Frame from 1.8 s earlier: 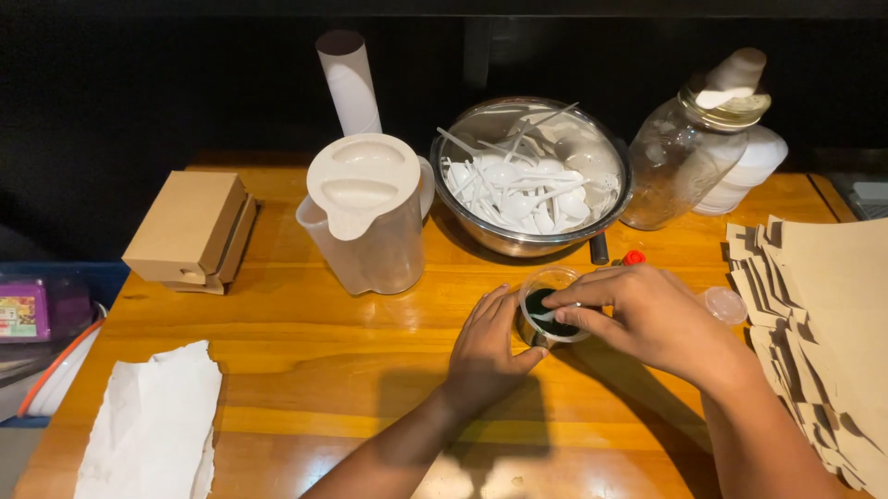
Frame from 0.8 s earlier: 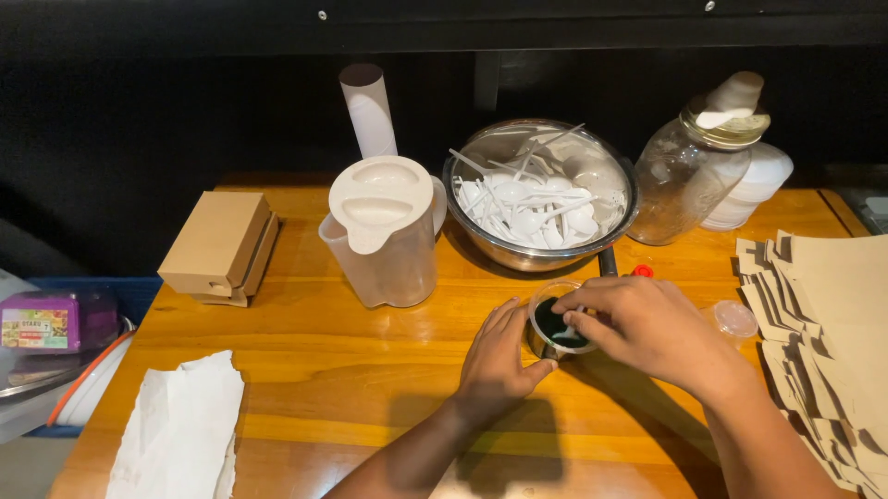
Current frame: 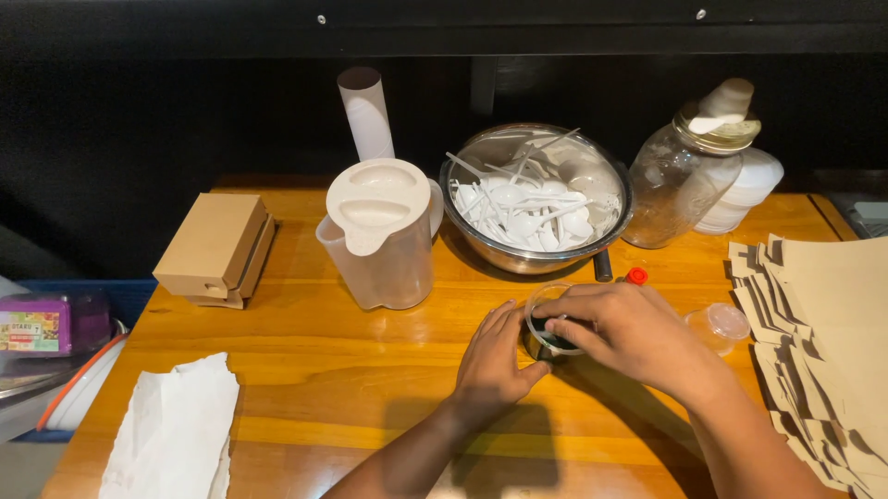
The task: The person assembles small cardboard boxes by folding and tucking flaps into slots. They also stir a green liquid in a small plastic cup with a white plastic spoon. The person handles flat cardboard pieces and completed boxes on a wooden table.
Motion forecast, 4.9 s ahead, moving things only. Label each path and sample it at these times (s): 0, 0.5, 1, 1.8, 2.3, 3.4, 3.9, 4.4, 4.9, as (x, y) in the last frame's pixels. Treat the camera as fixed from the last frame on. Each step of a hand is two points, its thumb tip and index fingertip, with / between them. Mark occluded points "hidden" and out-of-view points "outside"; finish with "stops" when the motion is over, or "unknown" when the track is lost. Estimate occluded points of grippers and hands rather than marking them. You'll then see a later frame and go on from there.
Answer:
white plastic stirring spoon: (541, 323) (553, 320) (544, 326) (541, 323) (556, 324) (563, 331) (541, 328) (556, 324) (550, 319)
right hand: (551, 329)/(534, 312) (560, 322)/(545, 309) (553, 329)/(537, 316) (556, 333)/(540, 316) (559, 330)/(544, 311) (562, 333)/(552, 321) (555, 336)/(544, 321) (557, 329)/(543, 311) (554, 332)/(544, 308)

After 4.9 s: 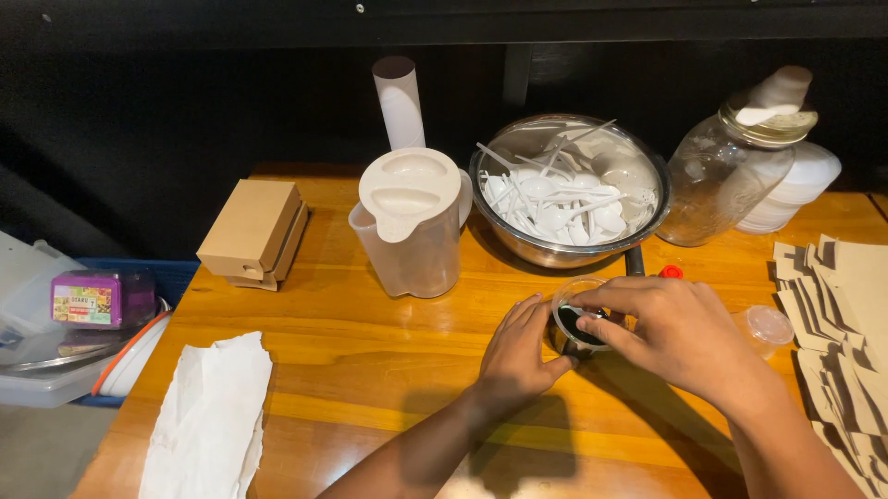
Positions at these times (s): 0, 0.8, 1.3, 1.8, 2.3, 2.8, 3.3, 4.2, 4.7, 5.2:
white plastic stirring spoon: (579, 312) (578, 312) (584, 321) (590, 326) (565, 268) stops
brown cardboard box blank: (863, 344) (863, 344) (863, 344) (863, 344) (863, 344) (863, 344) (863, 344) (863, 344) outside outside
small empty clear plastic cup: (763, 328) (763, 328) (763, 328) (763, 328) (763, 328) (763, 328) (769, 332) (868, 350) stops
left hand: (570, 359)/(562, 298) (572, 359)/(560, 298) (572, 361)/(560, 298) (571, 358)/(559, 297) (576, 349)/(555, 290) (573, 340)/(546, 303) (565, 345)/(538, 308) (773, 399)/(763, 375) outside/(710, 492) (843, 434)/(767, 401)
right hand: (582, 325)/(573, 301) (580, 325)/(570, 302) (584, 329)/(572, 311) (593, 341)/(575, 306) outside/(651, 492) (767, 478)/(786, 435) (741, 322)/(781, 291) outside outside (830, 457)/(814, 451)

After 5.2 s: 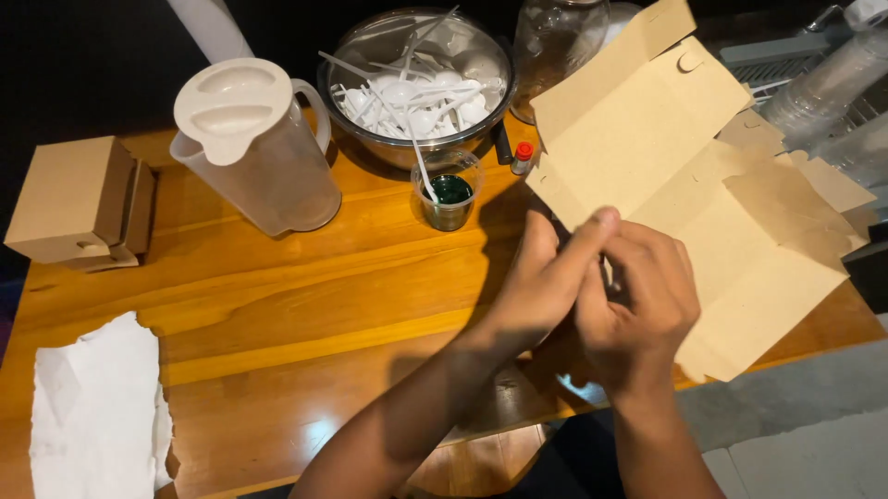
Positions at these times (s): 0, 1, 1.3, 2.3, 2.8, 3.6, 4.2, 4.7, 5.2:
brown cardboard box blank: (673, 194) outside outside (267, 199) (316, 168) (284, 160) (297, 157) (276, 152) (291, 162)
left hand: (611, 221)/(573, 219) (769, 47)/(763, 67) (671, 76)/(669, 69) (328, 229)/(339, 180) (349, 212)/(358, 215) (359, 210)/(353, 199) (366, 209)/(359, 202) (397, 220)/(378, 184) (405, 240)/(357, 168)
right hand: (607, 243)/(595, 242) (661, 274)/(699, 243) (721, 270)/(734, 254) (493, 128)/(467, 124) (472, 171)/(531, 125) (439, 209)/(481, 121) (436, 214)/(472, 138) (431, 213)/(467, 110) (449, 211)/(475, 144)

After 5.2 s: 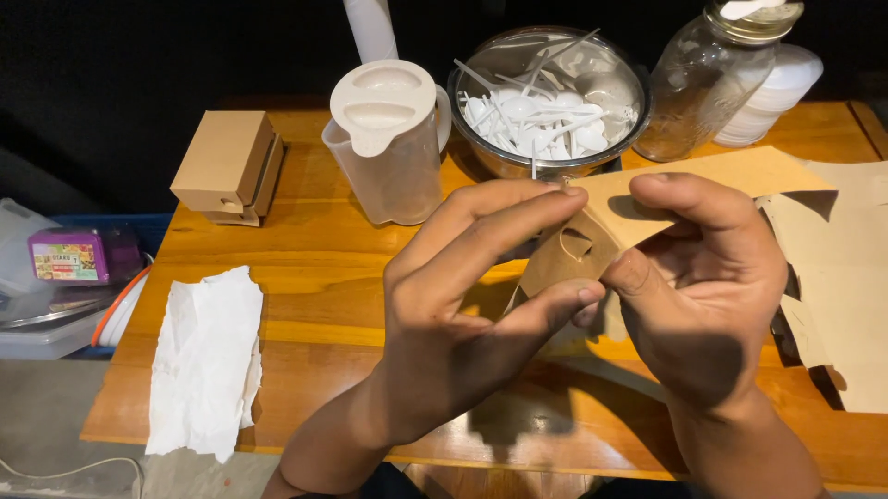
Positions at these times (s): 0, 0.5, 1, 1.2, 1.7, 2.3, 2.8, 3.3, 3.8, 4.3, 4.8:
brown cardboard box blank: (617, 222) (609, 214) (551, 222) (546, 232) (585, 251) (487, 221) (486, 214) (453, 225) (462, 233) (456, 269) (508, 240)
left hand: (600, 285)/(571, 207) (577, 256)/(567, 195) (425, 200)/(437, 145) (402, 193)/(422, 146) (538, 248)/(540, 254) (585, 265)/(568, 270) (587, 267)/(568, 281) (577, 254)/(564, 258) (579, 279)/(593, 269) (559, 311)/(548, 331) (566, 309)/(534, 289)
right hand: (607, 251)/(652, 190) (621, 254)/(704, 125) (856, 179)/(823, 212) (717, 170)/(797, 95) (663, 262)/(758, 235) (613, 265)/(686, 218) (610, 252)/(680, 217) (599, 262)/(642, 228) (612, 259)/(680, 234) (590, 320)/(614, 275) (597, 321)/(598, 298)

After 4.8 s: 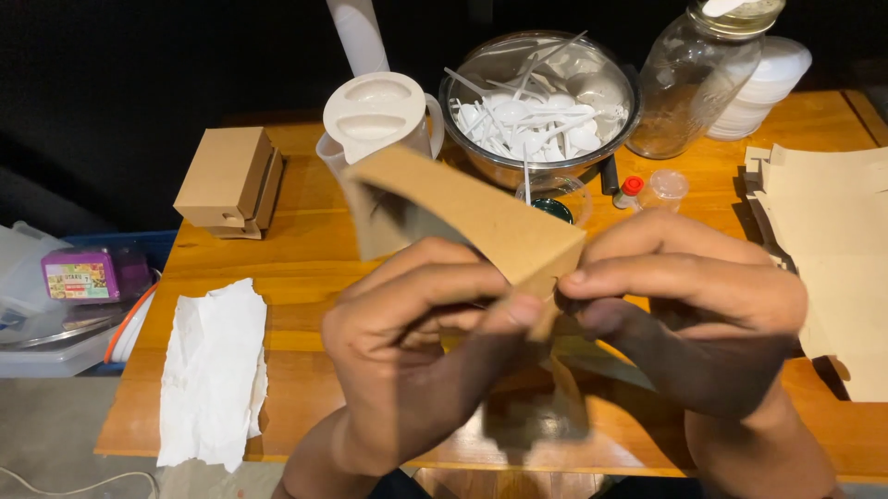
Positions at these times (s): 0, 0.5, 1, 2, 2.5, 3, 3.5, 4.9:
brown cardboard box blank: (486, 243) (535, 244) (511, 313) (469, 245) (474, 237) (469, 251) (466, 245) (425, 220)
left hand: (541, 307)/(510, 289) (517, 369)/(529, 260) (593, 318)/(574, 269) (541, 261)/(547, 225) (565, 265)/(561, 214) (578, 255)/(581, 215) (565, 253)/(557, 223) (530, 238)/(533, 254)
right hand: (575, 317)/(575, 296) (587, 367)/(588, 341) (686, 295)/(732, 272) (620, 236)/(637, 190) (610, 210)/(629, 195) (611, 218)/(635, 201) (592, 222)/(664, 189) (586, 245)/(601, 244)

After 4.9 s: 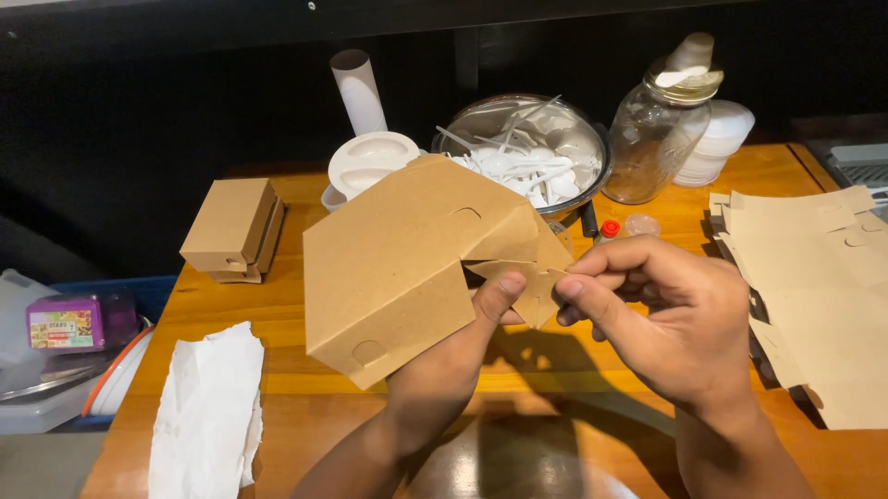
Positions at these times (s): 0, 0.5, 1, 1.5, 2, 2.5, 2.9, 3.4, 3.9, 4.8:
brown cardboard box blank: (423, 263) (428, 266) (519, 272) (471, 255) (501, 250) (547, 295) (555, 289) (513, 285) (530, 268) (484, 265)
left hand: (515, 277)/(519, 292) (521, 283)/(519, 298) (533, 374)/(563, 327) (476, 260)/(474, 234) (554, 317)/(527, 262) (546, 301)/(556, 270) (542, 293)/(544, 262) (542, 298)/(535, 277) (536, 287)/(524, 261) (475, 253)/(452, 233)
right hand: (564, 283)/(577, 282) (557, 277)/(566, 284) (560, 315)/(610, 176) (552, 397)/(547, 337) (552, 307)/(576, 279) (576, 273)/(588, 219) (617, 247)/(612, 241) (566, 271)/(596, 258) (562, 274)/(610, 242) (504, 324)/(536, 299)

